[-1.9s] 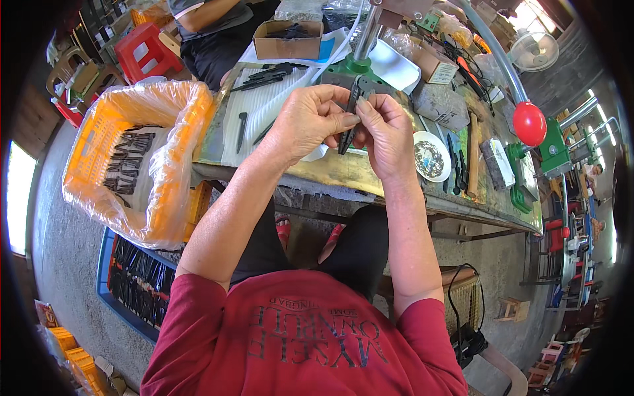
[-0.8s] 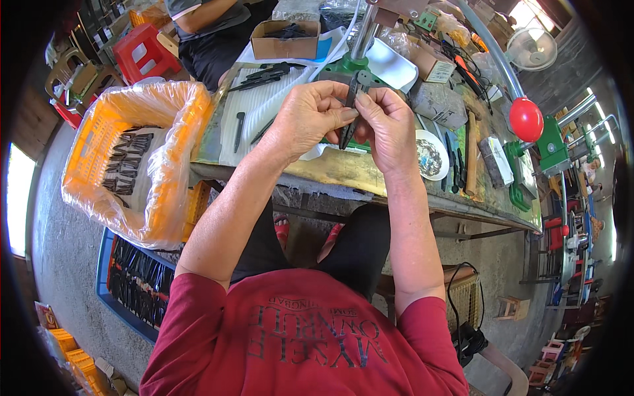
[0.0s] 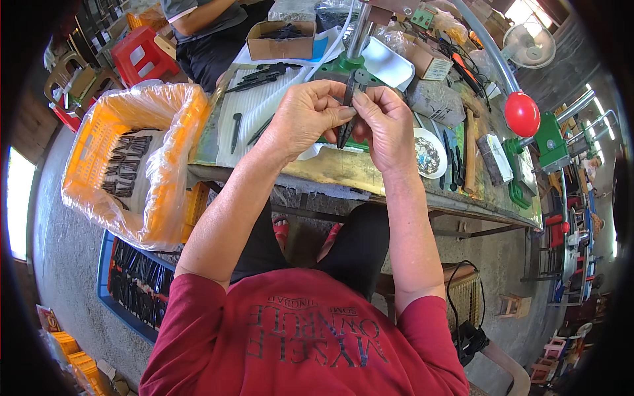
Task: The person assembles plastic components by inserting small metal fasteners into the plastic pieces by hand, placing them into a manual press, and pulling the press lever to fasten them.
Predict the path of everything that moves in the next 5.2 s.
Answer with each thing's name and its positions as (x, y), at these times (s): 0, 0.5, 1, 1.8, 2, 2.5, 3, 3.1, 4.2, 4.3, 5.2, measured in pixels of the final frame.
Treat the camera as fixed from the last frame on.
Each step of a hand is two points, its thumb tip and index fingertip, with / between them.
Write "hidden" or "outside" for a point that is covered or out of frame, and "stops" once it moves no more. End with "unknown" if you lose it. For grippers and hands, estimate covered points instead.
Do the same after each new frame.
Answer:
black plastic compass leg: (354, 105) (353, 105) (350, 112) (339, 114) (344, 114) (344, 148) (329, 154) (331, 152) (338, 62) (338, 62) (358, 66)
black plastic compass leg: (347, 105) (345, 103) (344, 100) (332, 102) (316, 110) (230, 121) (228, 133) stops
right hand: (358, 94)/(361, 103) (359, 95)/(360, 103) (354, 88)/(355, 98) (342, 91)/(346, 102) (347, 99)/(352, 109) (351, 126)/(356, 135) (333, 144)/(338, 148) (336, 144)/(339, 149) unknown

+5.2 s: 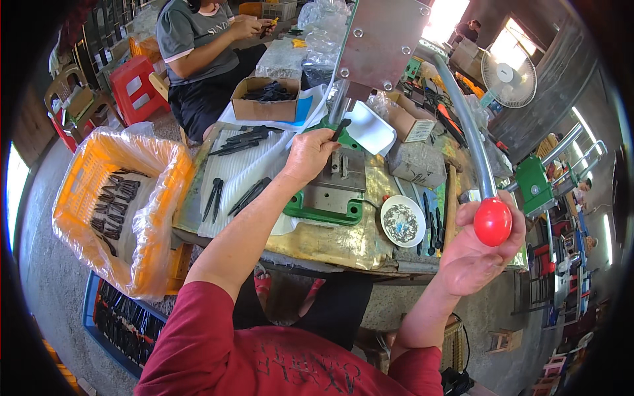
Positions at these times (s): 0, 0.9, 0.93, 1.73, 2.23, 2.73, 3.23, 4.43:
black plastic compass leg: (338, 134) (344, 134) (342, 133) (319, 126) (313, 190) (314, 249) (315, 254) (301, 252)
black plastic compass leg: (210, 199) (210, 199) (210, 199) (210, 199) (210, 199) (210, 199) (216, 189) (290, 246)
metal press lever with red ball knob: (471, 134) (435, 134) (433, 133) (460, 129) (474, 125) stops
left hand: (337, 144)/(333, 138) (335, 143)/(331, 137) (337, 144)/(333, 138) (327, 135)/(326, 137) (318, 204)/(322, 203) (302, 257)/(308, 255) (220, 197)/(211, 194) (293, 255)/(298, 242)
right hand: (499, 259)/(515, 201) (396, 210)/(403, 212) (395, 210)/(402, 212) (484, 225)/(476, 197) (439, 222)/(434, 205) (320, 247)/(319, 243) (321, 246)/(321, 244) (303, 249)/(304, 249)

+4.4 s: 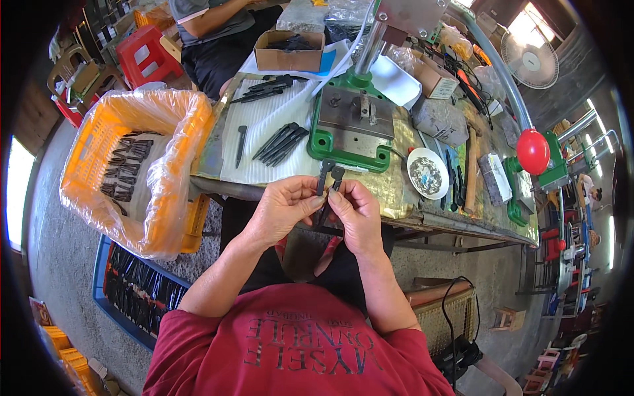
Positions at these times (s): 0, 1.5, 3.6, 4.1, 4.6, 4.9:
black plastic compass leg: (331, 195) (347, 163) (355, 143) (357, 140) (359, 137) (347, 158)
black plastic compass leg: (320, 188) (337, 165) (346, 148) (352, 141) (351, 143) (337, 164)
left hand: (322, 198)/(328, 185) (342, 175)/(344, 160) (352, 158)/(354, 146) (358, 152)/(358, 139) (355, 155)/(357, 141) (341, 171)/(343, 158)
right hand: (334, 192)/(334, 192) (351, 161)/(352, 166) (358, 144)/(359, 150) unknown

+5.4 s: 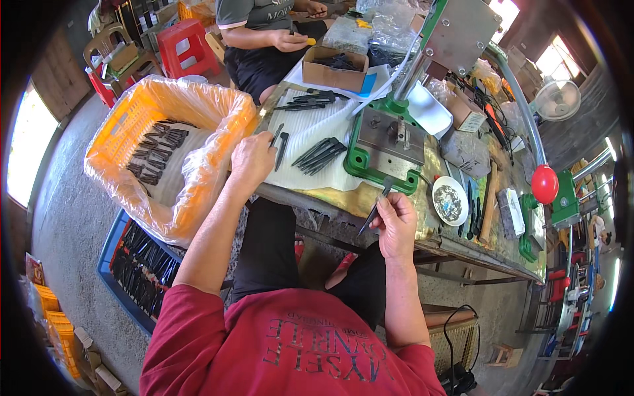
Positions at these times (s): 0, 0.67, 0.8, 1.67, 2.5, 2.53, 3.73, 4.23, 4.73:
black plastic compass leg: (375, 209) (365, 199) (366, 200) (318, 147) (311, 149) stops
black plastic compass leg: hidden hidden hidden hidden (296, 90) (295, 90) (363, 193) (367, 201) (356, 212)
left hand: (275, 147)/(270, 139) (349, 216)/(352, 201) (351, 218)/(354, 203) (310, 152)/(308, 147) (288, 106)/(288, 102) (287, 107)/(288, 103) (360, 203)/(363, 193) (367, 211)/(371, 203) (364, 218)/(364, 214)
right hand: (383, 197)/(383, 202) (365, 200)/(366, 204) (366, 201)/(366, 205) (381, 211)/(376, 214) (382, 218)/(376, 219) (381, 218)/(376, 219) (355, 220)/(351, 223) (365, 227)/(357, 230) (372, 238)/(365, 240)

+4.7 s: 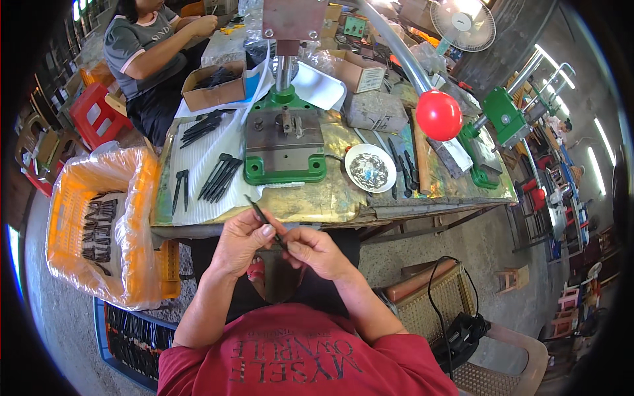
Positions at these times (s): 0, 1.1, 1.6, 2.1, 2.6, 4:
black plastic compass leg: (266, 223) (252, 223) (252, 226) (256, 212) (258, 211) (262, 212)
left hand: (272, 227)/(274, 221) (259, 230)/(261, 222) (259, 231)/(261, 223) (262, 215)/(264, 211) (261, 211)/(263, 207) (266, 213)/(269, 208)
right hand: (293, 242)/(289, 245) (368, 161)/(368, 160) (376, 162)/(375, 159) (352, 179)/(355, 171) (293, 229)/(301, 216) (294, 223)/(304, 206)

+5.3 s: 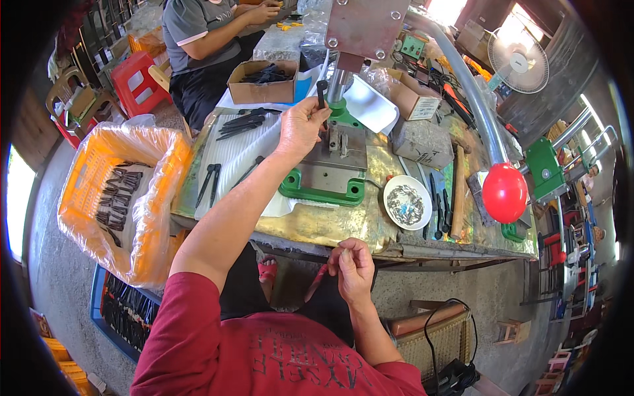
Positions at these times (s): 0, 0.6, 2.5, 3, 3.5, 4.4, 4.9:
black plastic compass leg: (322, 104) (320, 106) (323, 106) (335, 110) (336, 111) stops
metal press lever with red ball knob: (475, 101) (475, 101) (475, 101) (475, 101) (475, 101) (472, 84) (430, 104)
left hand: (329, 110)/(327, 110) (328, 112)/(326, 112) (328, 113)/(327, 112) (332, 119)/(332, 114) (335, 120)/(332, 116) stops

